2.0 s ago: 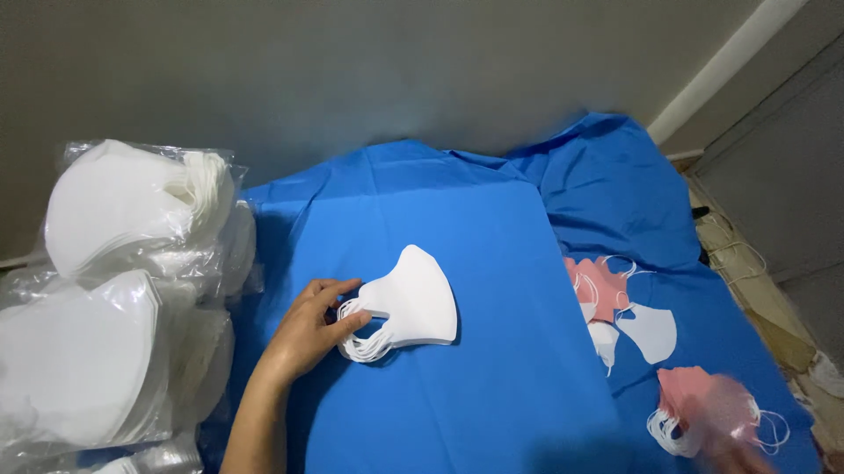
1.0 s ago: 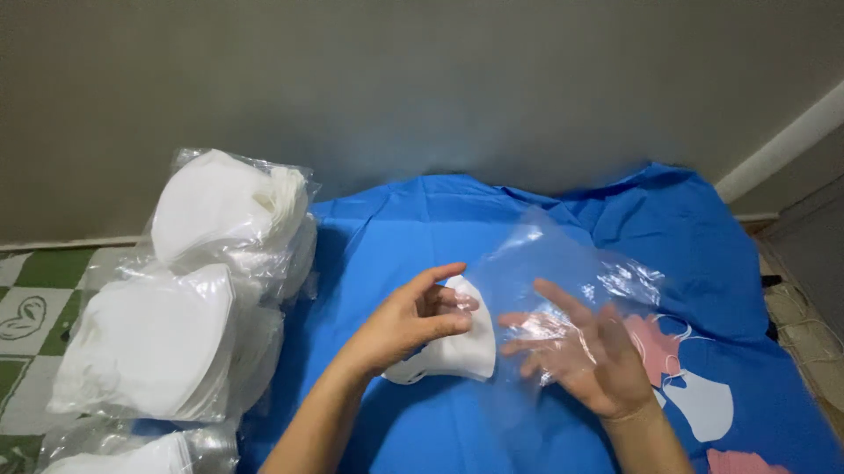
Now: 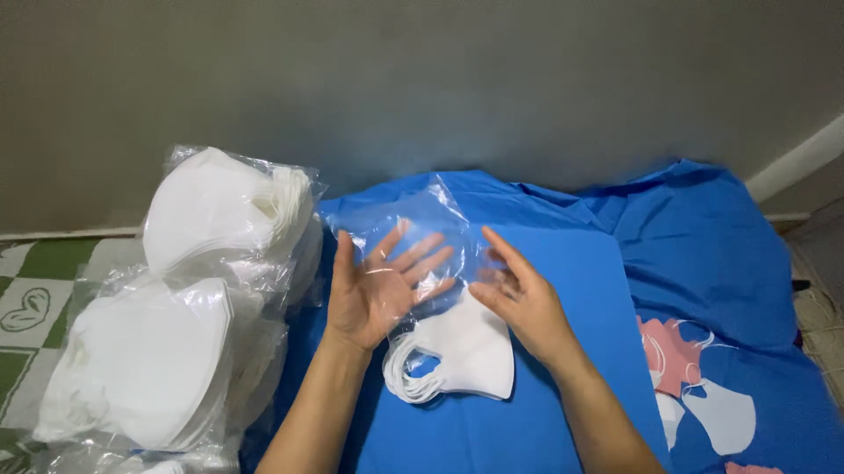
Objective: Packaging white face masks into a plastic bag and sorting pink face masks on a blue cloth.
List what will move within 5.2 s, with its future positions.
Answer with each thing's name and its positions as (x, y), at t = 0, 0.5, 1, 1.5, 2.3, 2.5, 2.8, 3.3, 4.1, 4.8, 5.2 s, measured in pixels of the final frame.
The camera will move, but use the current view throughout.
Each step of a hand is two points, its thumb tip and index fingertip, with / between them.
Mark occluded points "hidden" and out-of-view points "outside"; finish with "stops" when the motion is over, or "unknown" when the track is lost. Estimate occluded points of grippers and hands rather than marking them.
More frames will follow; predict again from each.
stack of white face masks: (464, 350) (464, 350) (464, 350) (464, 350) (466, 346) (465, 345) (464, 347) (450, 351) (446, 326) (448, 310) (448, 301)
clear plastic bag: (406, 253) (453, 236) (443, 229) (442, 229) (430, 236) (427, 233) (412, 237) (434, 250) (441, 249) stops
left hand: (332, 230)/(405, 221) (438, 320)/(437, 295) (412, 293)/(415, 290) (403, 284)/(414, 280) (409, 285)/(419, 269) (409, 288)/(426, 250) (415, 289)/(416, 255) (419, 292)/(427, 267) (413, 312)/(435, 288) (404, 296)/(398, 259) (407, 296)/(418, 271)
right hand: (469, 290)/(490, 229) (493, 266)/(500, 245) (498, 294)/(488, 266) (484, 280)/(496, 282) (485, 340)/(518, 319) (481, 344)/(509, 330) (480, 348)/(501, 329) (473, 352)/(474, 324) (466, 321)/(472, 302) (469, 361)/(456, 310) (467, 343)/(448, 300)

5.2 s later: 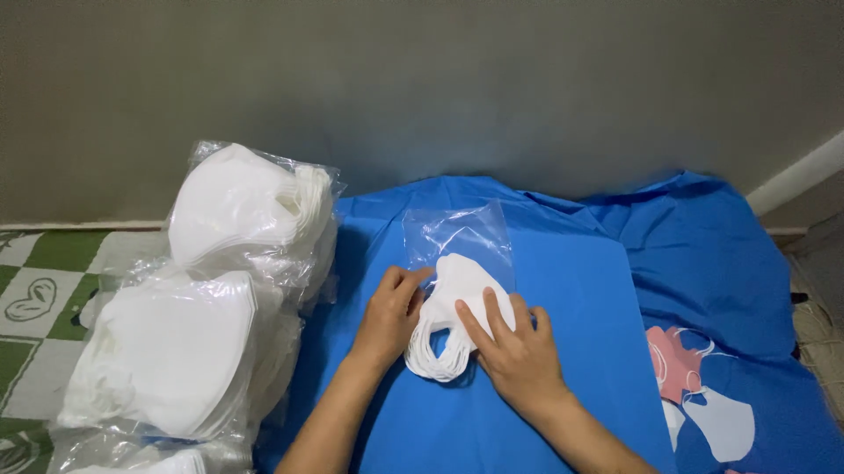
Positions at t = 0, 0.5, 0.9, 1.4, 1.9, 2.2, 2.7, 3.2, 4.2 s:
stack of white face masks: (459, 303) (467, 275) (461, 259) (456, 262) (460, 271) (458, 269) (457, 268) (454, 264) (461, 267)
clear plastic bag: (458, 250) (447, 241) (438, 238) (432, 239) (437, 245) (436, 246) (437, 247) (432, 245) (450, 267)
left hand: (420, 297)/(432, 273) (428, 307)/(445, 273) (426, 297)/(445, 280) (437, 309)/(436, 290) (453, 313)/(453, 276) (450, 305)/(451, 276) (448, 300)/(450, 275) (448, 302)/(449, 271) (452, 301)/(457, 289)
right hand: (477, 345)/(461, 301) (476, 315)/(457, 276) (452, 297)/(454, 274) (471, 302)/(470, 264) (491, 333)/(501, 303) (475, 337)/(461, 311) (470, 337)/(460, 313) (463, 338)/(453, 311) (451, 364)/(444, 336)

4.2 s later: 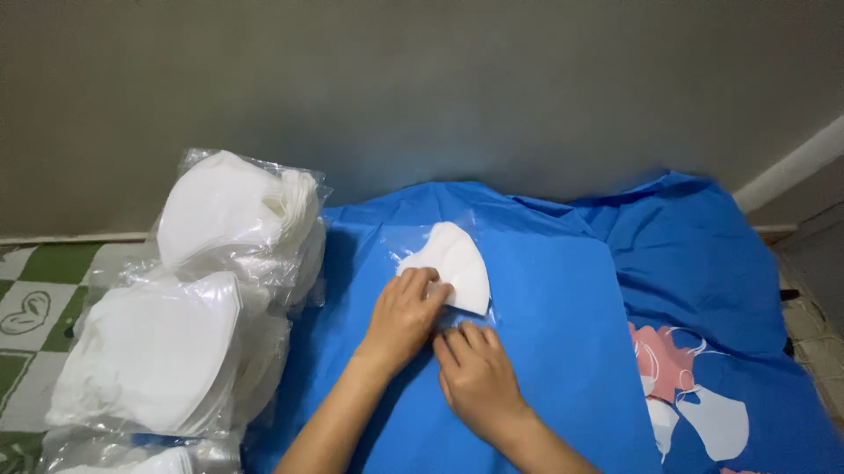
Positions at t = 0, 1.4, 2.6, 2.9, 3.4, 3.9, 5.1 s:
left hand: (442, 301)/(446, 289) (431, 316)/(431, 280) (417, 313)/(433, 280) (440, 315)/(455, 281) (436, 317)/(456, 287) (440, 318)/(454, 287) (444, 347)/(436, 339)
right hand: (442, 363)/(434, 335) (434, 390)/(422, 366) (485, 339)/(473, 312) (510, 324)/(506, 312) (497, 325)/(500, 317) (497, 339)/(500, 340) (487, 347)/(487, 350)

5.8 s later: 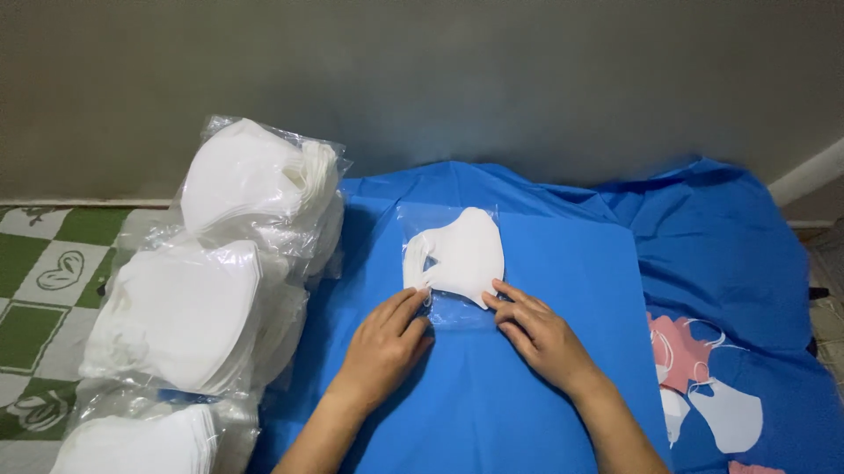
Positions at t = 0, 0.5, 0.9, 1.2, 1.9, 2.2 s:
left hand: (428, 338)/(421, 325) (413, 291)/(408, 291) (409, 285)/(398, 289) (406, 287)/(397, 293) (448, 281)/(414, 245) (437, 280)/(416, 239)
right hand: (497, 330)/(496, 328) (500, 296)/(495, 274) (487, 276)/(494, 251) (488, 274)/(494, 252) (488, 276)/(500, 254) (484, 280)/(493, 267)

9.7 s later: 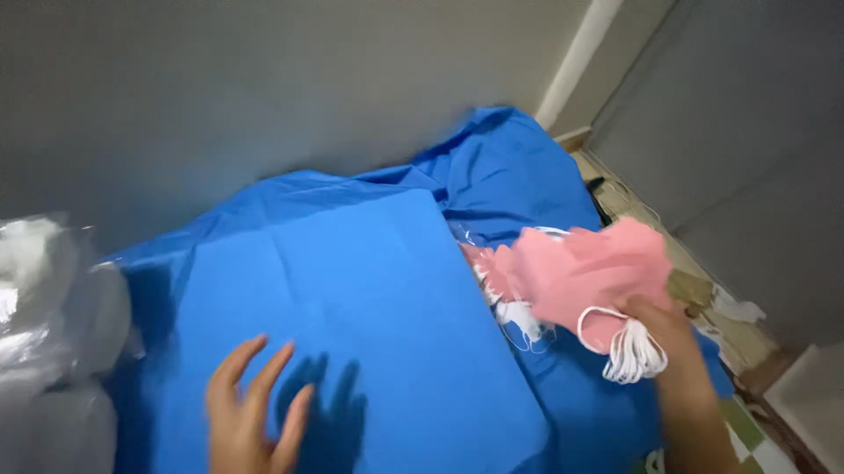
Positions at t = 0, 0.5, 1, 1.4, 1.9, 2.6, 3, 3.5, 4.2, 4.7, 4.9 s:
stack of pink face masks: (591, 279) (366, 276) (320, 270) (311, 265) stops
single pink face mask: hidden hidden hidden hidden hidden (421, 276) (340, 328) (322, 352) (330, 352) stops
single pink face mask: hidden hidden hidden hidden hidden hidden hidden hidden hidden (428, 262) (412, 297)
left hand: (311, 393)/(293, 348) (272, 326)/(263, 298) (283, 315)/(282, 295) (290, 313)/(292, 293) (290, 311)/(292, 292) (296, 312)/(289, 289) (287, 343)/(284, 345) (262, 364)/(254, 363) (288, 334)/(281, 319) (289, 335)/(281, 318) (307, 351)/(289, 315)
right hand: (623, 301)/(603, 256) (431, 268)/(475, 227) (423, 258)/(459, 212) (433, 267)/(435, 216) (434, 261)/(412, 222) (436, 252)/(435, 247) (389, 314)/(387, 299) (360, 349)/(339, 330) (435, 262)/(411, 220) (440, 254)/(434, 242) (436, 280)/(428, 266)

